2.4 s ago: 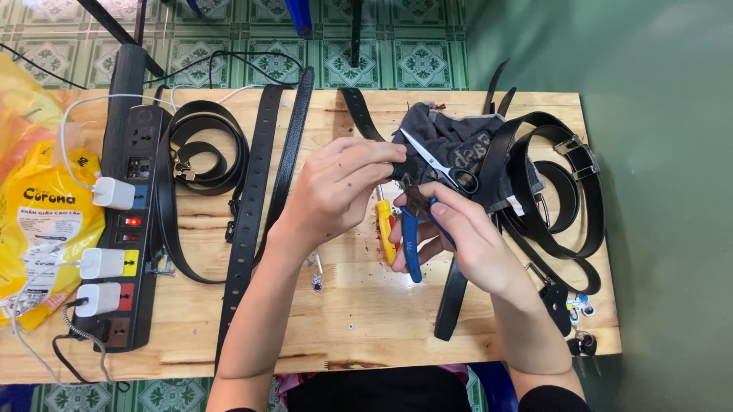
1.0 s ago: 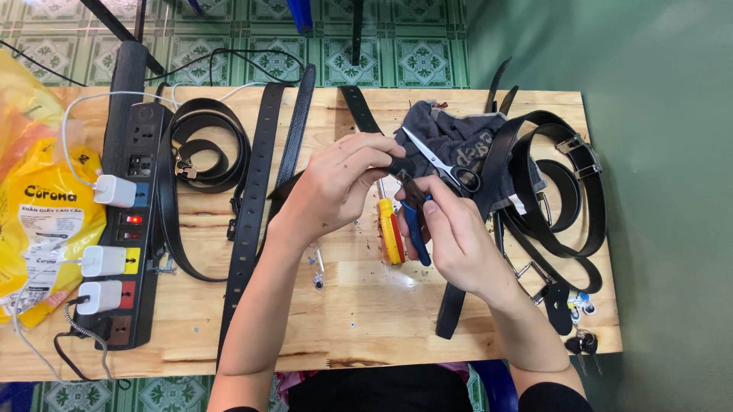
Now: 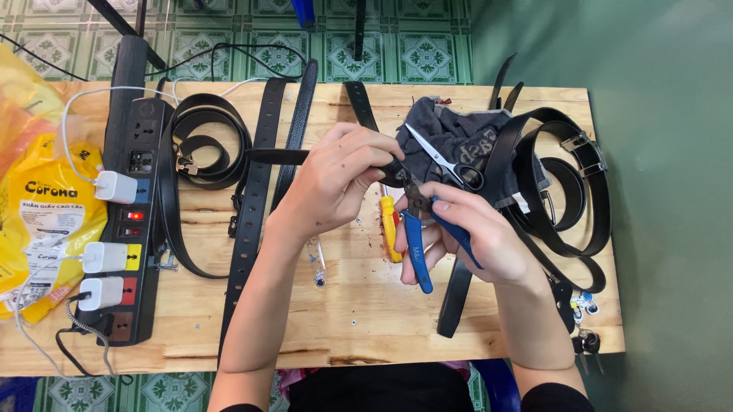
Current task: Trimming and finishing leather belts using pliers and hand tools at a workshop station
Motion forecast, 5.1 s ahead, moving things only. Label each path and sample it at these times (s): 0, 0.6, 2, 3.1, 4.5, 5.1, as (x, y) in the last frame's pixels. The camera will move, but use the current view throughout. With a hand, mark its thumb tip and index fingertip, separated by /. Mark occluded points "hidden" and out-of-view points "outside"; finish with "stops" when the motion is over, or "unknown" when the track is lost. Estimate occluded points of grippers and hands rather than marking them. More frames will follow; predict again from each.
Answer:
blue-handled cutting pliers: (423, 220) (421, 216) (423, 223) (428, 205) (426, 208) (440, 208)
black leather belt strap with rivet: (394, 173) (407, 170) (395, 178) (413, 147) (397, 148) (397, 164)
left hand: (388, 169)/(393, 170) (389, 164)/(402, 176) (388, 173)/(394, 178) (382, 165)/(406, 166) (383, 149)/(388, 147) (381, 164)/(387, 166)
right hand: (437, 208)/(397, 208) (436, 205)/(399, 207) (439, 213)/(401, 221) (440, 190)/(402, 188) (443, 187)/(404, 185) (434, 199)/(423, 198)

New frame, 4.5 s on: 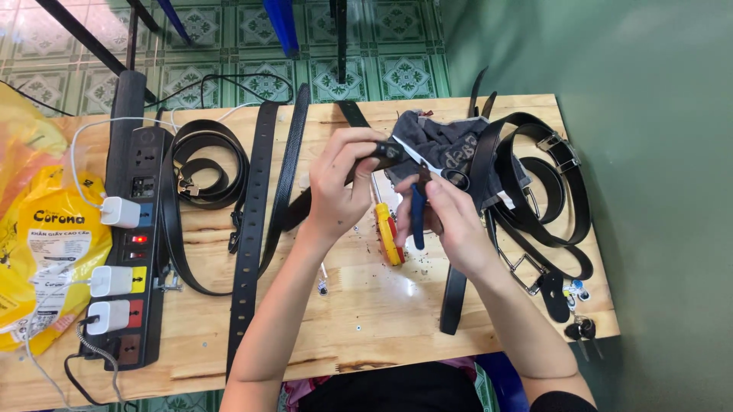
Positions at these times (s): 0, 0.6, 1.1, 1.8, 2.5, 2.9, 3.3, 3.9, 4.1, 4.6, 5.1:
blue-handled cutting pliers: (419, 204) (432, 203) (441, 197) (438, 203) (471, 212) (492, 187) (457, 207) (413, 259) (404, 286) (408, 261) (405, 259)
black leather belt strap with rivet: (389, 151) (391, 163) (383, 158) (392, 172) (415, 180) (392, 171) (389, 181) (363, 240) (353, 263) (379, 247) (384, 245)
left hand: (377, 152)/(382, 152) (377, 164)/(382, 166) (367, 162)/(372, 160) (382, 174)/(388, 174) (408, 187)/(409, 186) (375, 165)/(380, 164) (383, 191)/(392, 188) (356, 250)/(365, 241) (354, 267)/(361, 253) (380, 255)/(384, 241) (379, 249)/(383, 238)
right hand: (433, 184)/(397, 186) (426, 195)/(416, 195) (419, 198)/(435, 205) (422, 203)/(406, 202) (422, 183)/(434, 189) (449, 192)/(457, 182) (420, 215)/(421, 199) (406, 254)/(395, 274) (394, 281)/(396, 306) (407, 261)/(413, 283) (401, 259)/(407, 283)

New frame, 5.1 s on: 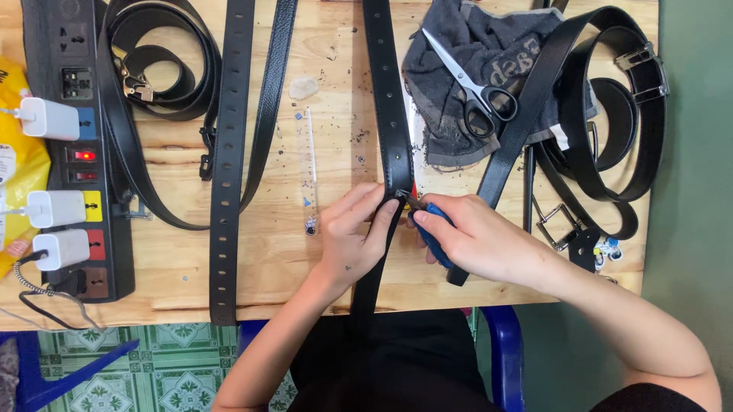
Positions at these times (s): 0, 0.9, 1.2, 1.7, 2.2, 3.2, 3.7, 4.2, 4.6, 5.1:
blue-handled cutting pliers: (425, 214) (435, 209) (430, 203) (413, 202) (417, 206) (421, 219) (429, 199) (422, 209) (433, 209) (448, 185)
black leather belt strap with rivet: (400, 193) (402, 197) (397, 198) (384, 202) (383, 209) (372, 200) (376, 199) (375, 197) (383, 194) (383, 187)
left hand: (393, 198)/(399, 185) (391, 203)/(405, 196) (384, 205)/(402, 194) (371, 207)/(394, 198) (369, 215)/(389, 210) (360, 207)/(375, 205) (363, 207)/(378, 203) (365, 207)/(377, 201) (373, 208)/(386, 200) (372, 197)/(385, 189)
right hand: (419, 213)/(423, 244) (432, 217)/(437, 226) (433, 215)/(442, 216) (415, 213)/(423, 206) (426, 211)/(435, 197) (417, 230)/(429, 212) (418, 210)/(421, 197) (406, 218)/(418, 200) (388, 200)/(383, 190) (434, 188)/(423, 173)

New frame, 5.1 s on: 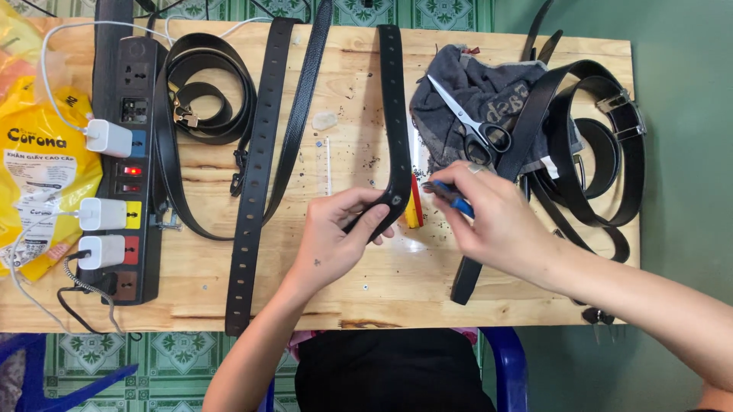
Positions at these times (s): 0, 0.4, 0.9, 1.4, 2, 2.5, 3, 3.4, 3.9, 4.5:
blue-handled cutting pliers: (452, 198) (435, 205) (431, 206) (431, 208) (417, 211) (438, 206) (425, 233) (426, 243) stops
black leather belt strap with rivet: (396, 199) (393, 200) (394, 204) (396, 210) (396, 216) (381, 209) (394, 207) (396, 206) (400, 211) (405, 213)
left hand: (387, 208)/(398, 201) (383, 210)/(391, 203) (386, 214)/(392, 206) (386, 217)/(392, 221) (383, 223)/(393, 219) (371, 216)/(378, 216) (384, 215)/(396, 212) (386, 211)/(398, 210) (388, 213)/(397, 213) (391, 217)/(400, 212)
right hand: (440, 201)/(431, 187) (440, 215)/(423, 178) (442, 212)/(434, 190) (437, 213)/(436, 197) (444, 192)/(449, 194) (437, 215)/(440, 191) (425, 218)/(412, 245) (429, 216)/(399, 250) (427, 220)/(393, 252) (428, 224)/(392, 251)

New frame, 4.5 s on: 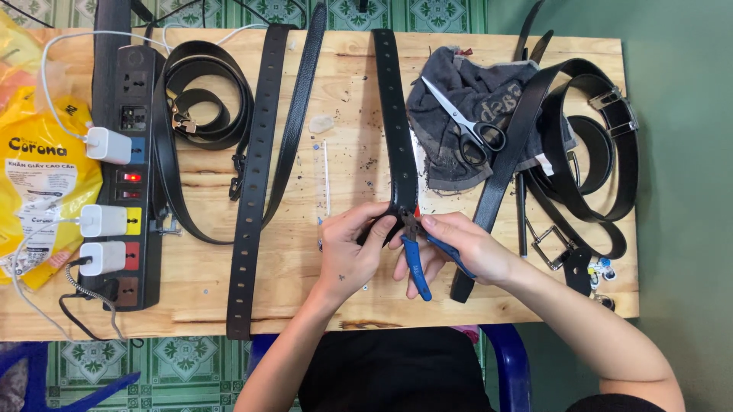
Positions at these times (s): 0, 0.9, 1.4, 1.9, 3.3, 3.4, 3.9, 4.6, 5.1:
blue-handled cutting pliers: (420, 243) (426, 243) (416, 244) (419, 243) (464, 190) (465, 188) (456, 181) (473, 173) (451, 183)
black leather belt strap with rivet: (402, 211) (403, 209) (397, 206) (402, 208) (370, 207) (370, 207) (359, 199) (396, 159) (395, 161)
left hand: (389, 214)/(397, 209) (391, 214)/(401, 210) (384, 212)/(393, 203) (391, 215)/(398, 202) (370, 214)/(376, 214) (370, 217)/(377, 216) (353, 220)/(362, 213) (400, 169)/(401, 157) (400, 174)/(396, 165)
right hand: (425, 221)/(391, 248) (426, 215)/(405, 257) (422, 221)/(388, 244) (420, 215)/(402, 259) (458, 213)/(445, 182) (458, 217)/(443, 184) (440, 194)/(433, 166) (461, 161)/(466, 140) (435, 176)/(442, 150)

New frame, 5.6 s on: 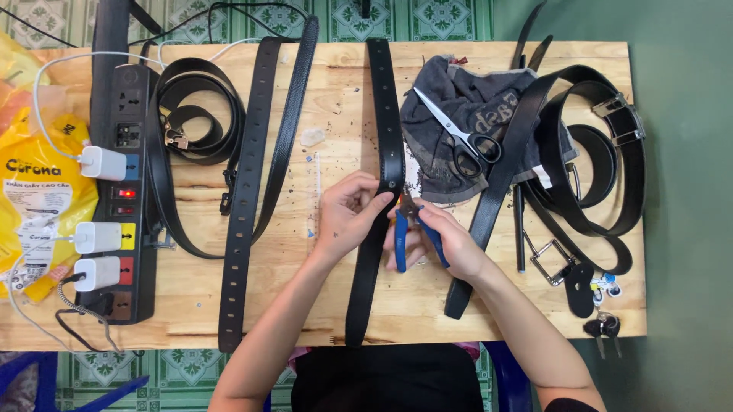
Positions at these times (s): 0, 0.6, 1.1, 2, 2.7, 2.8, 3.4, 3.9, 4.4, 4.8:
blue-handled cutting pliers: (411, 222) (415, 227) (420, 226) (464, 235) (460, 230) (441, 238) (412, 225) (412, 225) (409, 224) (405, 227)
black leather belt strap with rivet: (392, 184) (400, 184) (402, 189) (406, 239) (395, 195) (396, 195) (397, 189) (405, 189) (400, 189) (395, 192)
left hand: (388, 191)/(386, 184) (391, 197)/(394, 185) (391, 202)/(393, 183) (380, 218)/(384, 207) (375, 191)/(383, 181) (372, 189)/(382, 182) (373, 186)/(383, 179) (392, 199)/(398, 185) (382, 196)/(390, 189) (372, 194)/(381, 192)
right hand: (420, 214)/(392, 216) (419, 223)/(389, 209) (426, 217)/(387, 216) (432, 249)/(427, 235) (433, 220)/(444, 188) (424, 250)/(419, 202) (419, 217)/(392, 238) (418, 212)/(393, 220) (415, 211)/(396, 233) (414, 216)/(388, 235)

